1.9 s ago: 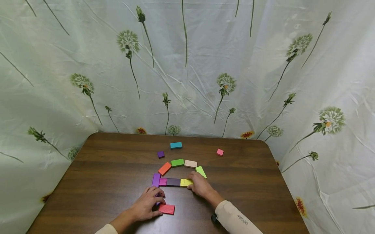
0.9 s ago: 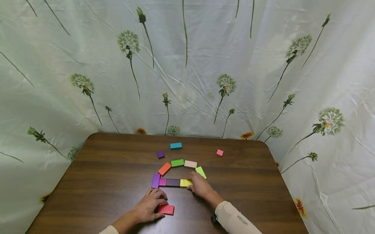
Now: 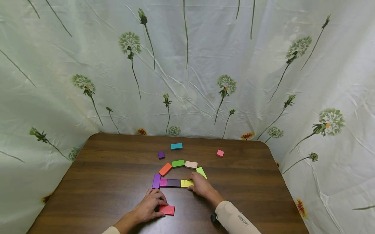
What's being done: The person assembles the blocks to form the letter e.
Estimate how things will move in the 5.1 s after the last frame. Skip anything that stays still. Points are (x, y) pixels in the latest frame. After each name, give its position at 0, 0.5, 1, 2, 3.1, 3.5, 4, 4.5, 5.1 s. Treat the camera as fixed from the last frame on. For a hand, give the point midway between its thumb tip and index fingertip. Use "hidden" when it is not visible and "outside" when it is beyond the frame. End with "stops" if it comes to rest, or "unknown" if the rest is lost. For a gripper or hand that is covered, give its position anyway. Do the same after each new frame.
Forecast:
teal rectangular block: (176, 146) (176, 146) (176, 146) (177, 147) (188, 207) (186, 210) stops
right hand: (185, 186) (185, 187) (180, 165) (176, 149) (185, 211) (183, 214) (181, 216) stops

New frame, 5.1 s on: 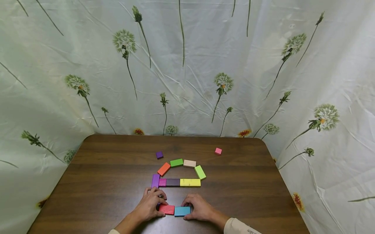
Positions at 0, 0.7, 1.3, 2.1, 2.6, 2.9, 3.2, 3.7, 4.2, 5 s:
small dark purple block: (159, 155) (159, 155) (159, 155) (158, 154) (162, 152) (170, 158) (182, 173) (195, 195) (196, 209) (194, 211)
right hand: (180, 215) (180, 212) (163, 163) (152, 158) (158, 153) (166, 160) (179, 175) (191, 199) (193, 212) (191, 214)

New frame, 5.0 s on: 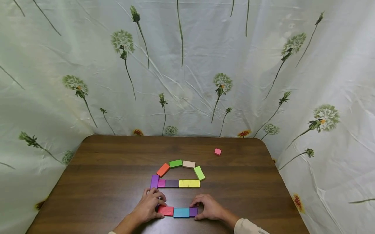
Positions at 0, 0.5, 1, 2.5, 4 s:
small pink square block: (217, 152) (217, 152) (218, 152) (205, 201) (201, 211)
right hand: (190, 216) (194, 202) (216, 155) (202, 204) (197, 216)

